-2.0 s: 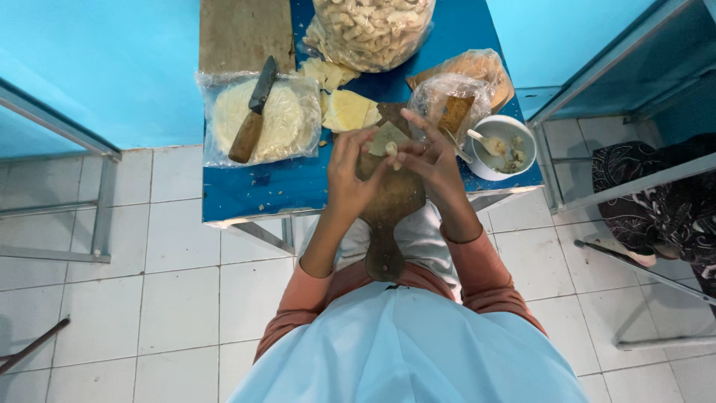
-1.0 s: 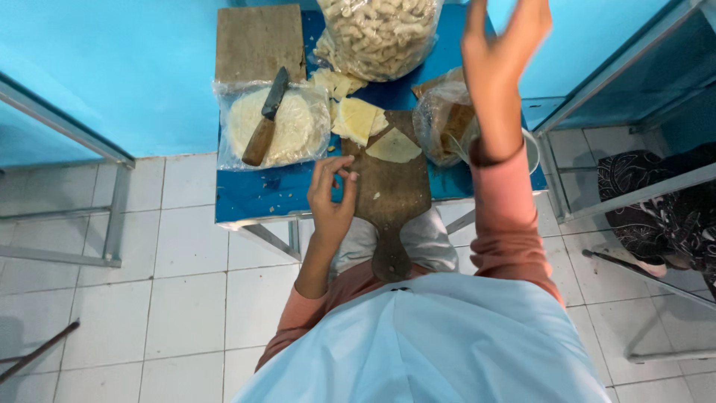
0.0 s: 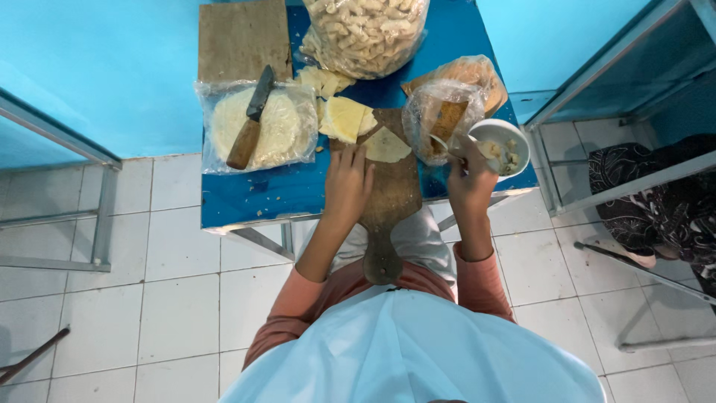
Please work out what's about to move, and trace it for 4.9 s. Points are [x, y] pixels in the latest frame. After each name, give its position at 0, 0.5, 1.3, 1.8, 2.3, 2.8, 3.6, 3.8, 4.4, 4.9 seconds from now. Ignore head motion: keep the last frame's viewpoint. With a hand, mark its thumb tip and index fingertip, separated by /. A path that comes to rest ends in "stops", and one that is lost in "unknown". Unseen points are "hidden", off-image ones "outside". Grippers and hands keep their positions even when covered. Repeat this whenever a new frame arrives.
small white plastic filling spoon: [441, 143] [456, 146] [398, 146] [451, 142] [451, 149] [451, 156] stops
left hand: [372, 168]/[364, 148] [372, 152]/[361, 146] [374, 144]/[370, 134] [378, 146]/[375, 138] [382, 147]/[386, 139] [380, 155]/[387, 145] [381, 156]/[386, 147] [381, 161]/[385, 147] [379, 142]/[386, 134] [380, 148]/[385, 140]
right hand: [455, 155]/[461, 136] [474, 150]/[489, 133] [420, 165]/[418, 158] [461, 154]/[469, 147] [431, 153]/[436, 135] [403, 147]/[413, 118] [397, 161]/[390, 132] [393, 155]/[385, 128] [396, 144]/[388, 108] [392, 151]/[389, 115]

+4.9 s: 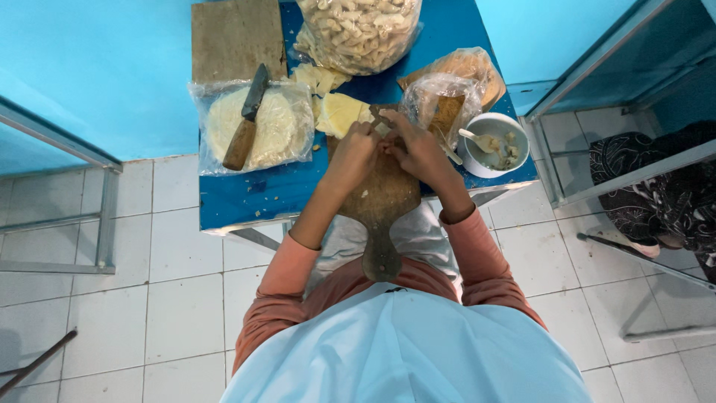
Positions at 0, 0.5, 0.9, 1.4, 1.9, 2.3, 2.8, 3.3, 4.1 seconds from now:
pastry wrapper piece (small roll): [381, 130] [383, 132] [379, 129] [374, 124] [389, 116] [390, 162] [346, 11] hidden hidden
white bowl of paste with spoon: [493, 146] [493, 146] [493, 146] [493, 146] [493, 146] [493, 146] [492, 145] [489, 148] [505, 157]
left hand: [378, 144]/[383, 136] [376, 139]/[387, 127] [373, 136]/[381, 125] [363, 132]/[368, 105] [361, 141]/[360, 118] [388, 169]/[387, 138] [345, 36]/[330, 5] outside [425, 91]/[427, 84]
right hand: [390, 147]/[386, 112] [396, 137]/[383, 97] [388, 133]/[378, 98] [388, 136]/[382, 94] [393, 122]/[402, 75] [401, 170]/[409, 123] [469, 174]/[489, 155] [464, 176]/[533, 120] [478, 177]/[558, 136]

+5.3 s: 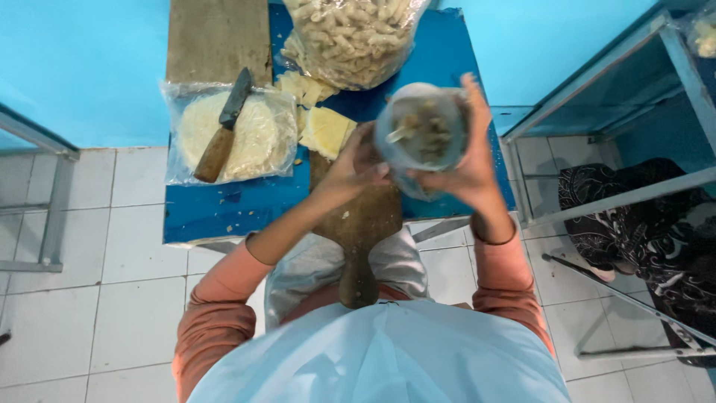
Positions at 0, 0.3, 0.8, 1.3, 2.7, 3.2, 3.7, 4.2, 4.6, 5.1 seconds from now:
white bowl of paste with spoon: [422, 132] [364, 150] [328, 165] [324, 166] [325, 169] [337, 170] [397, 188] [520, 190] [489, 175] [490, 174]
plastic bag of brown filling: [423, 179] [438, 139] [438, 139] [431, 145] [444, 147] [424, 127] [433, 122] [433, 122] [433, 122] [428, 116]
left hand: [383, 166]/[381, 124] [340, 175]/[347, 149] [305, 197]/[301, 163] [302, 198]/[299, 164] [303, 199]/[301, 168] [315, 199]/[311, 164] [365, 210]/[373, 186] [393, 263]/[403, 211] [383, 322]/[386, 285] [397, 300]/[399, 274]
right hand: [405, 175]/[469, 81] [446, 140]/[476, 86] [465, 96]/[482, 55] [470, 92]/[482, 56] [435, 83]/[436, 39] [401, 55]/[401, 10] [421, 257]/[484, 148] [482, 210]/[600, 202] [455, 192]/[549, 174] [391, 166]/[405, 124]

